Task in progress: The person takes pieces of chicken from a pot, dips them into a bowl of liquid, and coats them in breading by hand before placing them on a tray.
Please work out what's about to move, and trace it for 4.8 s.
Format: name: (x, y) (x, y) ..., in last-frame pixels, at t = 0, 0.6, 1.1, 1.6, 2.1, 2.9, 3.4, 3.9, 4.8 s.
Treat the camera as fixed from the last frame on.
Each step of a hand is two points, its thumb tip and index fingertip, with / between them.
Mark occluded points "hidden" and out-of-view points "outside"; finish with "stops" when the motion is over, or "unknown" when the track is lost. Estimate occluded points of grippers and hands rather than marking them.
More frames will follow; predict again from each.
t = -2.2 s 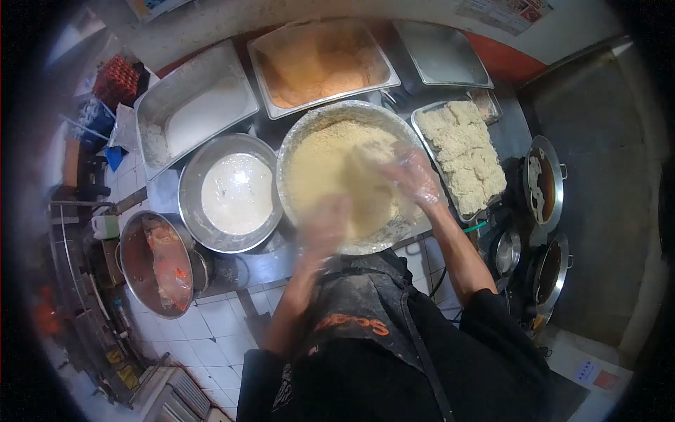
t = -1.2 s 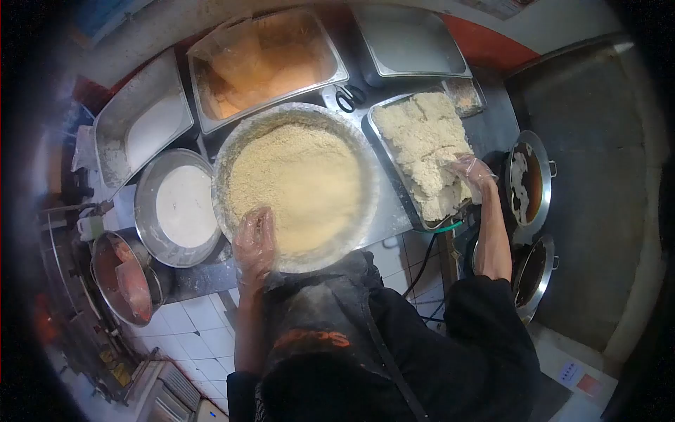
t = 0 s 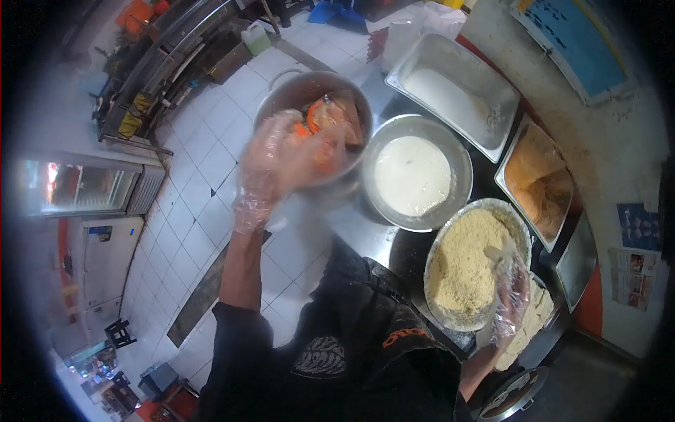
chicken fillet: (314, 156) (331, 161) (346, 129) (476, 32) (480, 103) (405, 219) (429, 229) (462, 232) (460, 242)
clear plastic bag: (311, 156) (346, 151) (333, 122) (247, 45) (301, 97) hidden hidden hidden hidden
left hand: (310, 140)/(293, 114) (309, 139)/(312, 138) (299, 114)/(297, 102) (207, 55)/(200, 47) (278, 88)/(277, 90) (371, 195)/(402, 202) (428, 221)/(433, 216) (441, 225)/(455, 222) (454, 249)/(457, 229)
right hand: (499, 279)/(508, 259) (324, 162)/(327, 161) (307, 124)/(310, 115) (470, 49)/(487, 40) (462, 87)/(479, 77) (423, 227)/(431, 210) (427, 246)/(438, 229) (485, 242)/(478, 225) (489, 248)/(482, 236)

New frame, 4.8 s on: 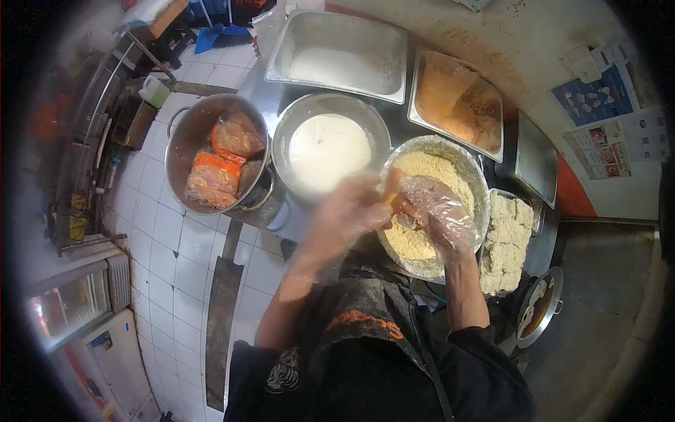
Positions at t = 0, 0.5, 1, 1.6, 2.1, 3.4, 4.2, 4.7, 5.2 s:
chicken fillet: (393, 193) (393, 199) (382, 196) (356, 213) (369, 207) (371, 214) (366, 196) (338, 165) (335, 168)
left hand: (382, 203)/(379, 183) (384, 201)/(386, 200) (391, 183)/(380, 184) (344, 175)/(358, 172) (345, 179)/(358, 169) (371, 201)/(368, 192) (357, 174)/(354, 166) (326, 151)/(325, 144) (330, 157)/(332, 160)
right hand: (418, 186)/(409, 178) (410, 192)/(401, 188) (404, 195)/(396, 191) (395, 229)/(391, 207) (401, 211)/(391, 199) (382, 208)/(374, 199) (382, 169)/(377, 176) (362, 154)/(368, 156) (339, 164)/(345, 158)

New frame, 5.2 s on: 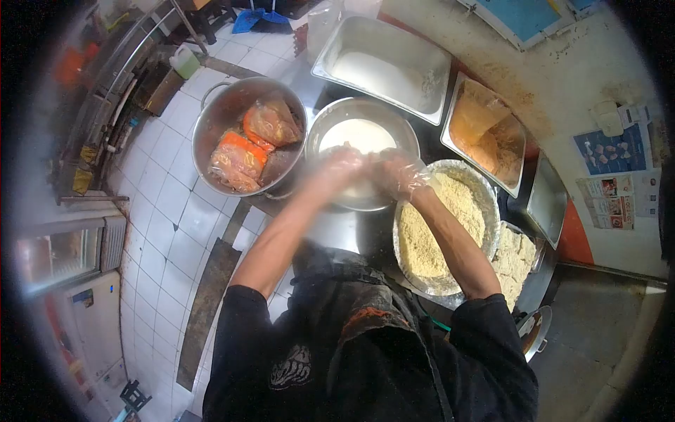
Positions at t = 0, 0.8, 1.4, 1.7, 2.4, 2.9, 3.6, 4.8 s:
chicken fillet: (364, 174) (371, 137) (398, 131) (394, 142) (374, 162) (417, 186) (454, 225) hidden
left hand: (361, 162)/(361, 166) (358, 131)/(351, 128) (389, 113)/(378, 106) (384, 126)/(379, 121) (369, 142)/(358, 136) (408, 180)/(405, 170) (435, 215)/(437, 193) (444, 254)/(426, 233)
right hand: (368, 171)/(374, 166) (396, 134)/(390, 130) (428, 121)/(431, 116) (411, 130)/(420, 129) (394, 150)/(397, 137) (438, 187)/(449, 177) (464, 246)/(472, 244) (448, 245)/(434, 256)

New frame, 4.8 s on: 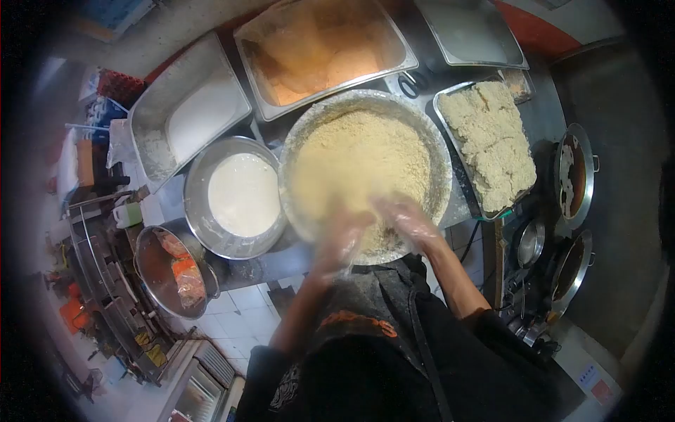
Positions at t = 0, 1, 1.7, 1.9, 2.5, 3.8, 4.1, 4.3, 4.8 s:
left hand: (373, 216)/(352, 198) (365, 184)/(383, 185) (346, 198)/(367, 198) (354, 203)/(373, 196) (363, 174)/(350, 143) (376, 211)/(376, 194) (365, 212)/(371, 195) (379, 216)/(376, 201) (376, 192)/(392, 186)
right hand: (374, 198)/(378, 213) (349, 176)/(331, 153) (330, 188)/(315, 162) (325, 194)/(310, 168) (373, 133)/(376, 119) (329, 178)/(318, 157) (326, 183)/(315, 162) (332, 185)/(321, 165) (347, 160)/(342, 141)

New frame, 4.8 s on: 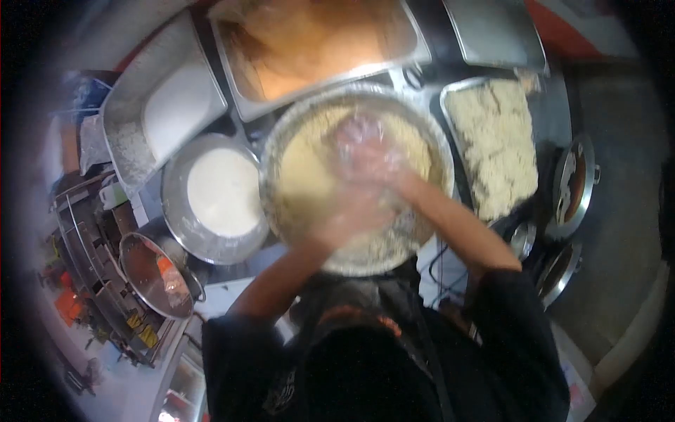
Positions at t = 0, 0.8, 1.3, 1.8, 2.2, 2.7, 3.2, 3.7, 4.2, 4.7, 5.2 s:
left hand: (367, 197)/(385, 189) (377, 203)/(380, 185) (337, 182)/(369, 185) (342, 221)/(360, 202) (391, 256)/(381, 227) (328, 198)/(306, 164) (369, 183)/(354, 142) (355, 205)/(352, 176) (353, 234)/(344, 202) (340, 236)/(341, 208) (405, 258)/(398, 226)
right hand: (337, 160)/(332, 137) (325, 165)/(319, 134) (329, 177)/(326, 160) (317, 189)/(314, 161) (375, 181)/(397, 135) (379, 156)/(391, 125) (369, 148)/(378, 121) (298, 158)/(287, 138) (354, 152)/(374, 130) (343, 162)/(362, 142) (363, 163)/(365, 128)

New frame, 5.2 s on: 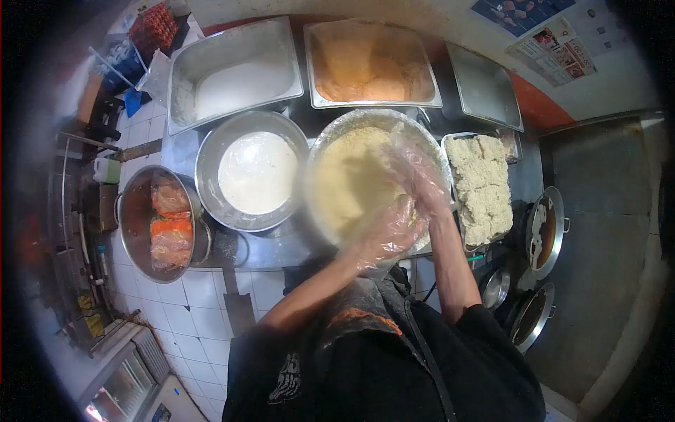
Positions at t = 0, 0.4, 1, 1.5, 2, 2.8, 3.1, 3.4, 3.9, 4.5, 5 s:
chicken fillet: (388, 185) (386, 184) (386, 198) (389, 196) (395, 186) (403, 181) (402, 178) (401, 167) (407, 173) (509, 195) (516, 223)
left hand: (419, 237)/(414, 210) (416, 228)/(421, 218) (367, 215)/(363, 207) (358, 205)/(354, 198) stops
right hand: (401, 150)/(398, 138) (421, 135)/(398, 128) (379, 172)/(386, 156) (377, 175)/(387, 163) (397, 170)/(404, 154) (400, 155)/(418, 151) (406, 154)/(416, 147) (410, 150)/(419, 142) (415, 176)/(411, 150) (518, 185)/(518, 188) (533, 217)/(530, 220)

